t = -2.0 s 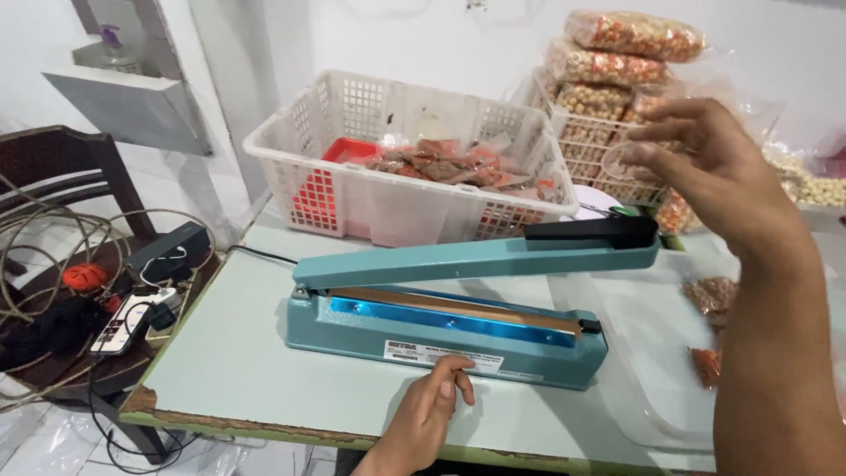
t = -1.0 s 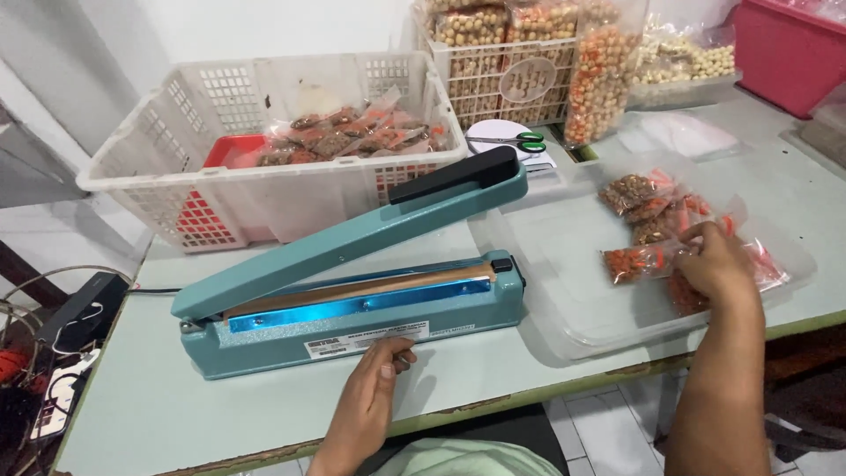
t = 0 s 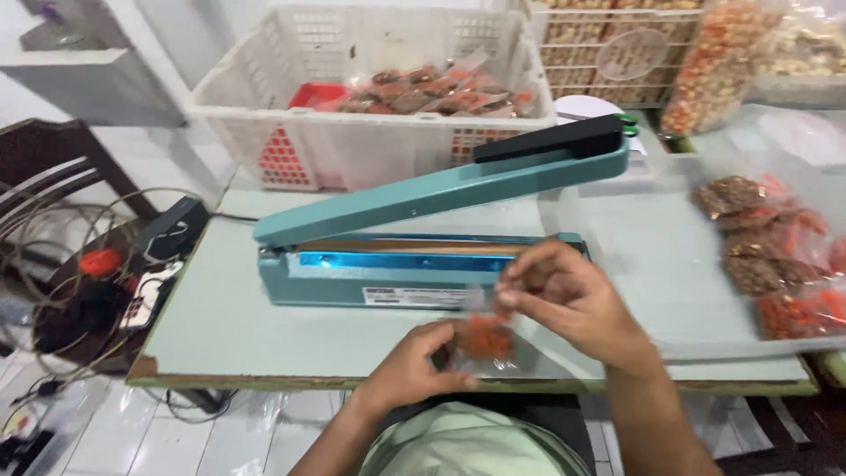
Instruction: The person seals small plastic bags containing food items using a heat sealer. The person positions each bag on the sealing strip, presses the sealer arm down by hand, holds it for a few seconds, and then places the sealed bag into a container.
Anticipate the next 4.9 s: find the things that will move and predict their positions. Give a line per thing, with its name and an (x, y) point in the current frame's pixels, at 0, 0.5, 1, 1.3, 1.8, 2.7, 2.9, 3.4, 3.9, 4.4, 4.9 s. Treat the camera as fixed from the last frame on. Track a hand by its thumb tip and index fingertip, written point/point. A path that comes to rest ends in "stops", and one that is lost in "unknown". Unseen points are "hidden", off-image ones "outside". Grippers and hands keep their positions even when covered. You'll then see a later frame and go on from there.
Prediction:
small clear bag of brown and orange snacks: (485, 333) (464, 308) (471, 311) (473, 317) (475, 315) (470, 313) (469, 313) (468, 317) (468, 319) (470, 323) (463, 329)
left hand: (480, 381)/(492, 323) (464, 332)/(458, 326) (458, 336)/(455, 329) (454, 345)/(455, 338) (461, 342)/(452, 340) (465, 334)/(458, 325) (464, 331)/(455, 329) (463, 336)/(454, 330) (465, 330)/(462, 320) (469, 329)/(467, 322) (460, 318)/(466, 304)
right hand: (508, 302)/(513, 277) (471, 338)/(463, 323) (468, 336)/(463, 323) (469, 344)/(469, 349) (470, 338)/(467, 351) (470, 334)/(458, 328) (476, 330)/(460, 326) (474, 332)/(455, 316) (471, 324)/(460, 326) (470, 322)/(462, 326) (472, 320)/(452, 311)

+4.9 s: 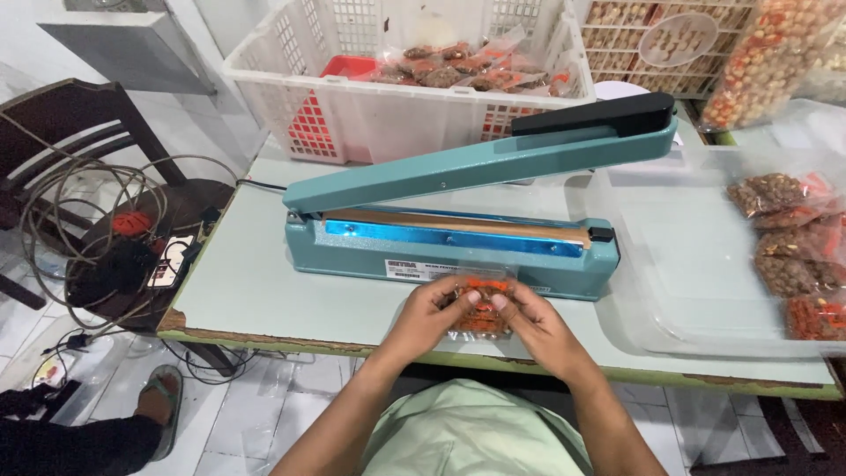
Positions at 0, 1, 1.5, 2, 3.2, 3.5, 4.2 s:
small clear bag of brown and orange snacks: (484, 307) (484, 311) (487, 314) (486, 312) (484, 308) (478, 298) (455, 285)
left hand: (483, 294)/(490, 281) (482, 300)/(484, 282) (490, 309)/(490, 291) (484, 309)/(488, 292) (471, 294)/(476, 290) (465, 286)/(471, 283) (461, 265)/(464, 269)
right hand: (495, 296)/(475, 286) (504, 282)/(487, 275) (505, 282)/(500, 282) (500, 295)/(495, 286) (510, 280)/(498, 282) (531, 272)/(518, 271) (455, 281)/(450, 237)

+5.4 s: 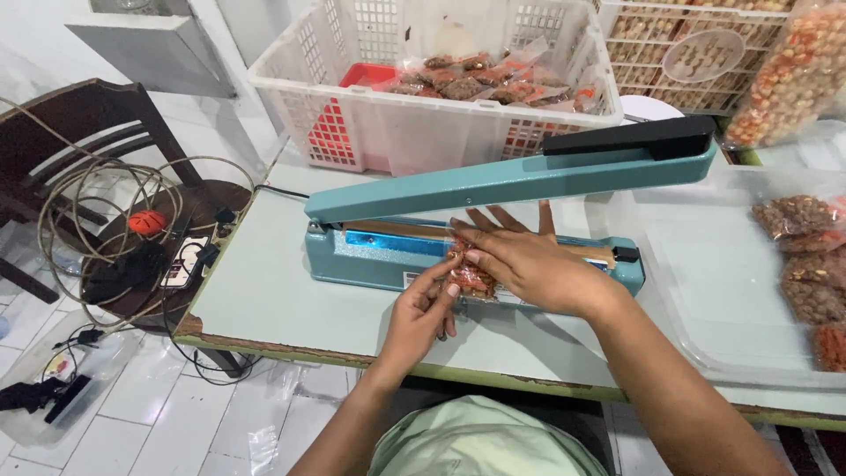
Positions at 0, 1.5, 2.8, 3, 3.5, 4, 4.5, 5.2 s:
small clear bag of brown and orange snacks: (471, 271) (460, 264) (435, 260) (436, 259) (434, 261) stops
teal heat sealer arm with black handle: (513, 178) (513, 178) (507, 188) (497, 203) (485, 218) stops
left hand: (453, 288)/(458, 260) (439, 284)/(443, 257) (414, 278)/(416, 252) (414, 276)/(416, 250) (411, 275)/(413, 249) (408, 273)/(412, 248) (395, 272)/(389, 248) (453, 306)/(449, 290)
right hand: (464, 253)/(451, 233) (496, 263)/(481, 244) (579, 75)/(610, 106) (572, 134)/(585, 148) (572, 167)/(578, 188) stops

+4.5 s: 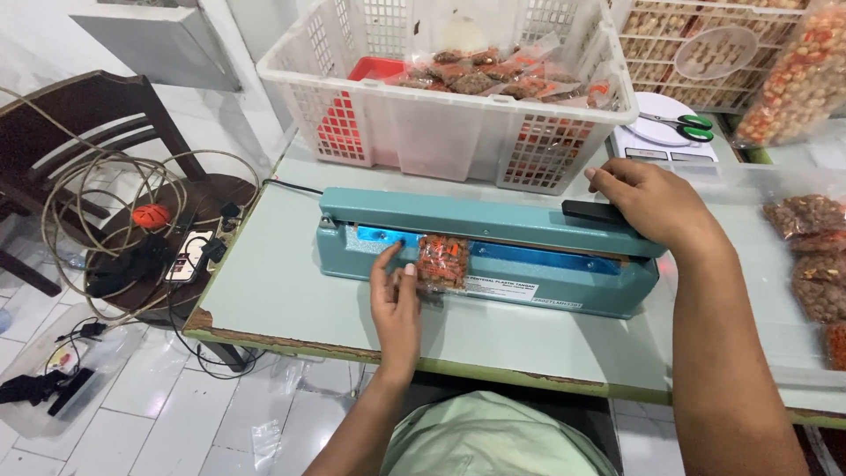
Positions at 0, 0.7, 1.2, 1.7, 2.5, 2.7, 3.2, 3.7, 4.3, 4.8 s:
left hand: (407, 269)/(400, 244) (466, 304)/(462, 287) (596, 311)/(594, 258) (617, 295)/(613, 210) stops
right hand: (594, 169)/(589, 190) (592, 169)/(591, 191) (590, 168)/(590, 192) (603, 178)/(598, 202) (603, 184)/(607, 210) (602, 183)/(602, 207) stops

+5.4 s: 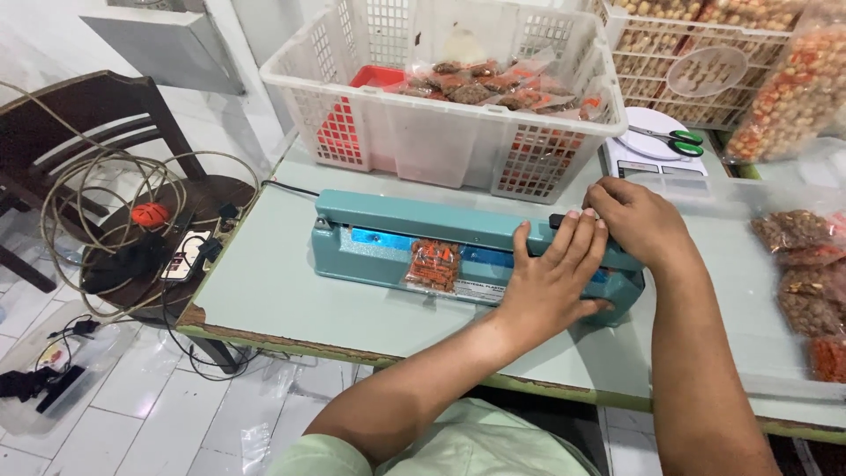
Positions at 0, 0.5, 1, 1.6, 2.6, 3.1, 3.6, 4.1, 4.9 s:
small clear bag of brown and orange snacks: (434, 264) (434, 264) (437, 263) (437, 262) (461, 265) (526, 328) (527, 348) (527, 353) (503, 288)
teal heat sealer arm with black handle: (481, 222) (482, 220) (485, 222) (506, 194) (515, 186) stops
left hand: (603, 303)/(602, 225) (607, 321)/(593, 238) (442, 287)/(454, 270) (438, 281)/(453, 267) (466, 292)/(473, 284) (488, 339)/(478, 290) (515, 319)/(511, 330) (517, 327)/(515, 340) (531, 332)/(521, 298)
right hand: (595, 192)/(594, 218) (593, 185)/(588, 211) (597, 183)/(592, 202) (634, 95)/(636, 111) (512, 305)/(490, 281) (543, 328)/(533, 301) (546, 337)/(539, 321) (543, 334)/(541, 331) (526, 335)/(519, 297)

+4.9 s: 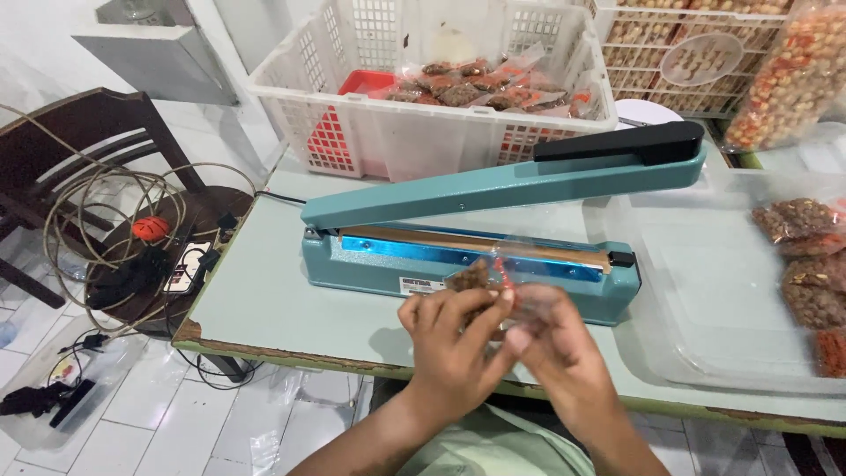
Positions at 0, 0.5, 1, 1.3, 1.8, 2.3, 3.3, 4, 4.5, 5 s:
small clear bag of brown and orange snacks: (492, 288) (503, 319) (508, 329) (509, 332) (508, 335) (504, 346) (531, 376) hidden hidden hidden
left hand: (522, 333)/(511, 298) (508, 320)/(509, 298) (501, 336)/(499, 319) (503, 339)/(506, 324) (503, 344)/(501, 328) (494, 335)/(497, 323) (477, 327)/(485, 327) (475, 326)/(483, 323) (494, 317)/(496, 321) (506, 302)/(515, 262)
right hand: (518, 335)/(511, 296) (543, 309)/(533, 297) (521, 343)/(504, 313) (521, 347)/(502, 323) (522, 349)/(496, 326) (536, 333)/(496, 316) (532, 348)/(545, 359) (641, 136)/(643, 96) (469, 448)/(419, 407) (450, 391)/(428, 335)

